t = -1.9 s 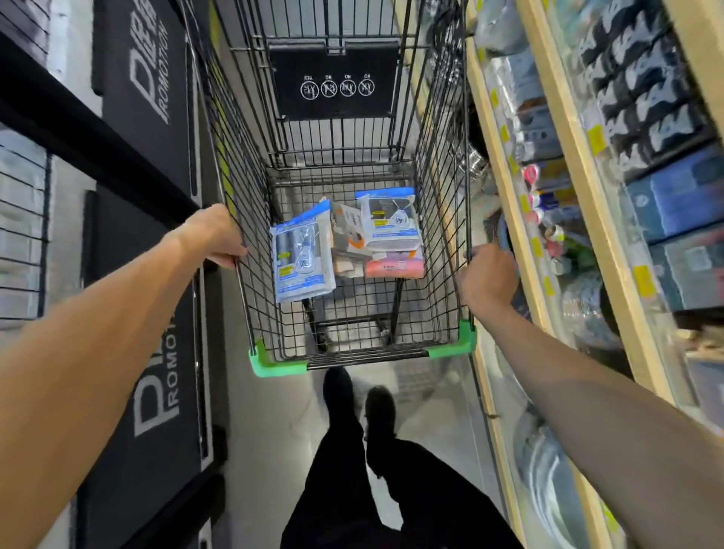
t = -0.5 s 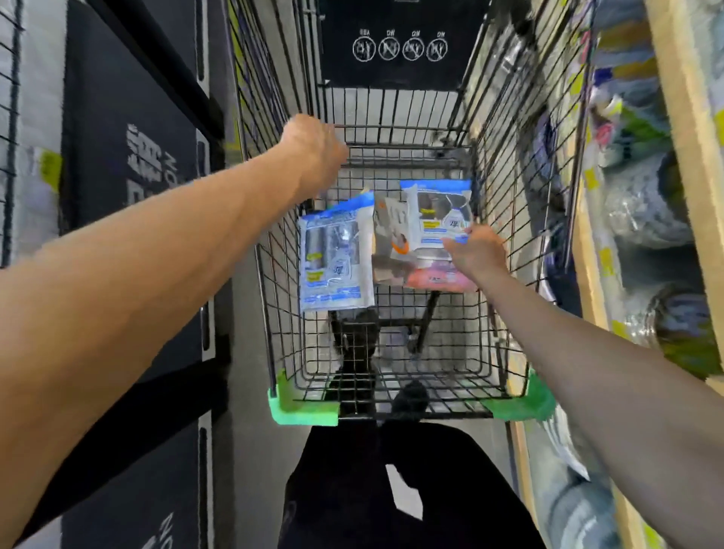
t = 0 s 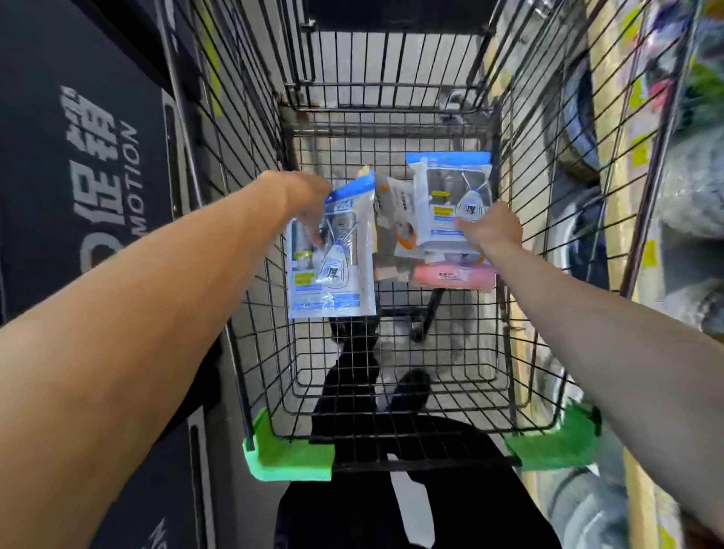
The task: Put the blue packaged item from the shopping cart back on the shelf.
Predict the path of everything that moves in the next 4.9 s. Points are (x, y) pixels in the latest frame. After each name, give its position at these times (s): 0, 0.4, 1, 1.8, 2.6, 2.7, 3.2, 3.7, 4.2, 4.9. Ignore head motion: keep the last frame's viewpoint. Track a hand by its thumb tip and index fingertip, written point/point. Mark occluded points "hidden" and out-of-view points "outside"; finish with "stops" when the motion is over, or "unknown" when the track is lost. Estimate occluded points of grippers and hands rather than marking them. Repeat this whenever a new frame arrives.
blue and white pack of trash bags: (333, 251) (331, 264) (347, 238) (594, 270) hidden hidden hidden hidden hidden hidden
blue and white pack of trash bags: (451, 203) (451, 192) (511, 178) outside hidden hidden hidden hidden hidden hidden
left hand: (318, 249)/(319, 199) (334, 267)/(321, 214) (358, 215)/(364, 197) outside unknown
right hand: (455, 218)/(485, 219) (443, 234)/(482, 208) (503, 238)/(502, 227) outside unknown

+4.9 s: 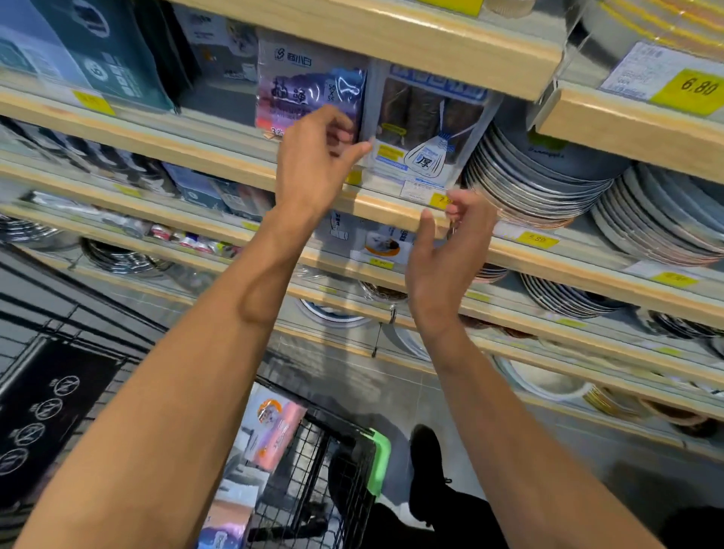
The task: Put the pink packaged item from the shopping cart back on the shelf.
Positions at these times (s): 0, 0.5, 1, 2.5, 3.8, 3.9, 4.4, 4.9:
peach pack with blue and purple rolls: (226, 523) (226, 523) (226, 523) (227, 547) (90, 286) (133, 238) (294, 101) (316, 87)
white and pink pack of trash bags: (269, 426) (269, 426) (269, 426) (248, 463) (226, 306) (237, 289) (327, 229) (330, 188)
left hand: (371, 141)/(351, 133) (114, 353)/(117, 355) (172, 492)/(163, 499) (212, 548)/(202, 517) (35, 312)/(44, 282) (103, 258)/(96, 233) (251, 87)/(244, 81) (285, 75)/(273, 57)
right hand: (432, 211)/(448, 197) (202, 383)/(203, 393) (252, 443)/(253, 438) (238, 470)/(246, 464) (254, 330)/(259, 331) (266, 313)/(269, 302) (345, 250)/(351, 242) (349, 212)/(354, 206)

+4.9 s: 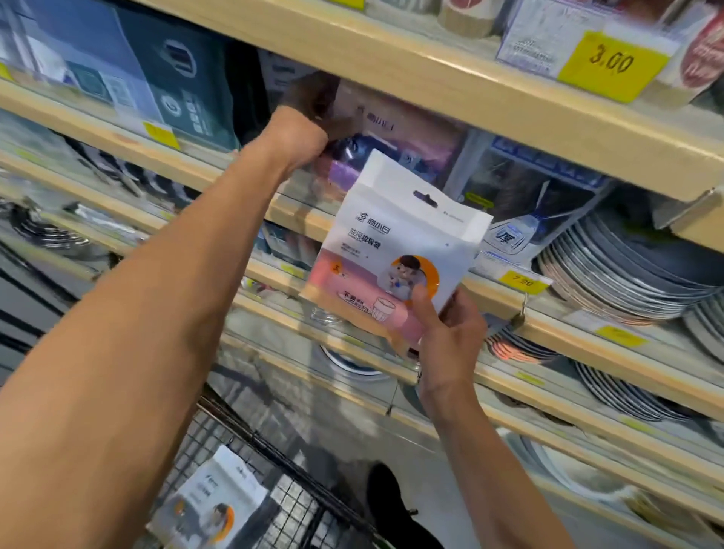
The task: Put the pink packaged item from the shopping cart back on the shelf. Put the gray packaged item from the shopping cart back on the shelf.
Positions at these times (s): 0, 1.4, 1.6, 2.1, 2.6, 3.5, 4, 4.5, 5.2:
peach pack with blue and purple rolls: (390, 145) (338, 147) hidden hidden hidden hidden hidden hidden hidden
white and pink pack of trash bags: (395, 252) (370, 192) (351, 162) (381, 146) (388, 150) (382, 170) stops
white and gray pack of trash bags: (209, 507) (209, 507) (209, 507) (209, 507) (209, 507) (209, 507) (209, 507) (204, 494) (172, 515)
left hand: (361, 131)/(352, 112) (404, 261)/(356, 196) (343, 188)/(334, 151) (353, 151)/(337, 119) (337, 133)/(316, 145) (76, 378)/(97, 398) outside outside outside
right hand: (415, 283)/(420, 276) (329, 266)/(367, 225) (315, 254)/(351, 199) (394, 231)/(399, 187) (392, 224)/(394, 194) (202, 413)/(206, 393) (200, 539)/(231, 544) (205, 516)/(223, 518) (191, 504)/(191, 497)

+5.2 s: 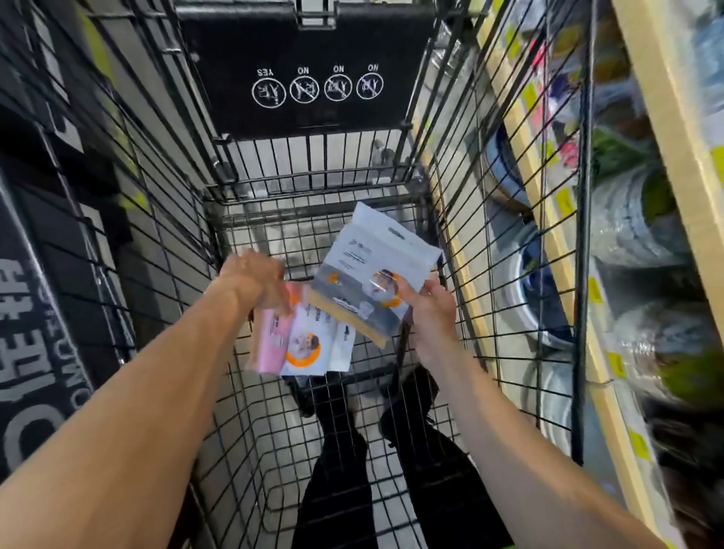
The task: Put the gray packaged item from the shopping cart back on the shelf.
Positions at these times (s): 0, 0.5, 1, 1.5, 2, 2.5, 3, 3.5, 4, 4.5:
white and pink pack of trash bags: (301, 334) (347, 211) hidden hidden hidden hidden hidden hidden hidden hidden
white and gray pack of trash bags: (371, 273) (411, 264) outside hidden outside outside outside stops
left hand: (292, 316)/(277, 276) (323, 255)/(337, 241) outside unknown
right hand: (395, 282)/(399, 276) (436, 294)/(416, 302) unknown

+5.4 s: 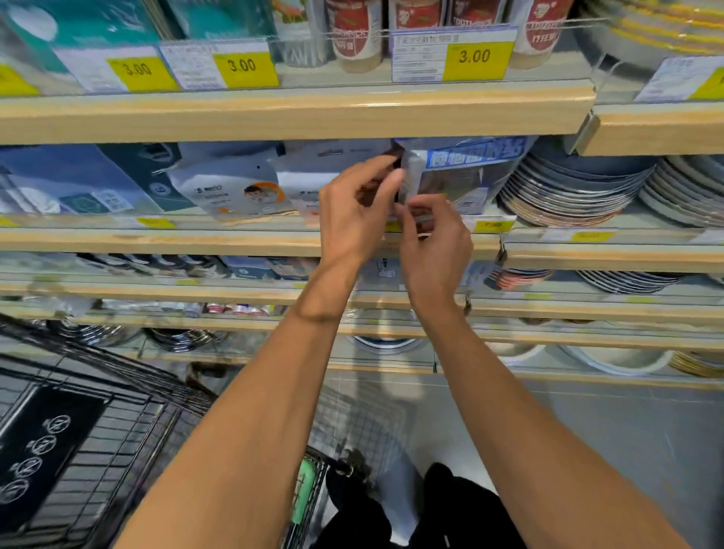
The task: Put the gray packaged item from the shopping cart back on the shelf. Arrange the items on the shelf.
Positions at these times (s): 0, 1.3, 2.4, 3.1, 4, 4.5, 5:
black wire shopping cart with green corners: (136, 464) (136, 464) (136, 464) (136, 464) (136, 464) (95, 490) (107, 489)
white and pink pack of trash bags: (322, 175) (346, 178) (359, 178) stops
left hand: (394, 172)/(393, 167) (288, 172)/(289, 199) (190, 177)/(189, 188) (193, 182)/(197, 197) (149, 199)/(163, 215) outside outside
right hand: (401, 201)/(408, 205) (404, 169)/(407, 197) (257, 174)/(278, 177) (321, 176)/(335, 177) (233, 233)/(236, 226) (160, 425)/(171, 421) (134, 402)/(142, 401)

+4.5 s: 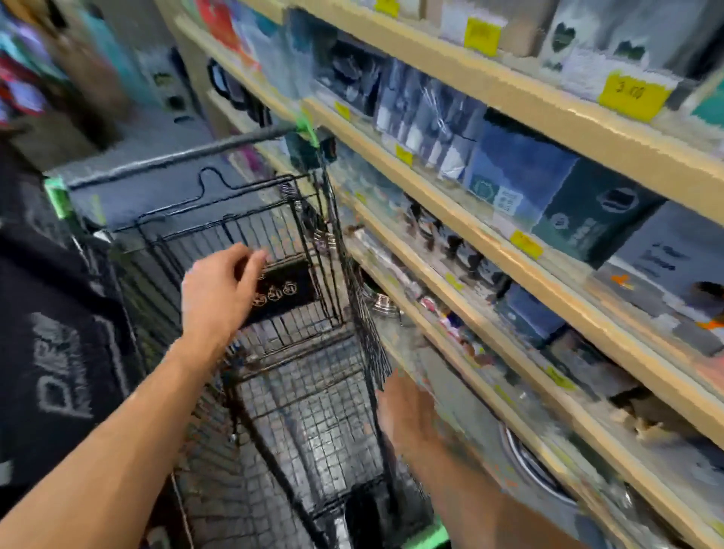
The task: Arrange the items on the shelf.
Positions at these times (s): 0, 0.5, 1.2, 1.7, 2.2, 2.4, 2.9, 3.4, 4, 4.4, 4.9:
black wire shopping cart with green corners: (288, 368) (284, 365) (238, 306) (219, 269) (206, 248) (229, 236) stops
large blue and dark teal package: (554, 192) (554, 192) (554, 192) (554, 192) (554, 192) (554, 192) (554, 192) (554, 192) (539, 200) (531, 194) (526, 193)
left hand: (262, 248)/(255, 265) (133, 394)/(126, 375) (112, 301)/(105, 310) (89, 244)/(87, 254) (76, 207)/(73, 205) (184, 146)/(174, 150) (376, 88)/(361, 101) (385, 96)/(376, 108) (492, 160)/(467, 164) (487, 142)/(483, 159) (491, 137)/(483, 157)
right hand: (387, 390)/(390, 391) (368, 344)/(368, 345) (299, 253)/(287, 225) (255, 202)/(249, 191) (233, 185)/(234, 181) (233, 138)/(234, 135) (417, 122)/(432, 129) (431, 139)/(442, 144) (570, 233)/(590, 238) (594, 183)/(585, 225) (602, 196)/(609, 228)

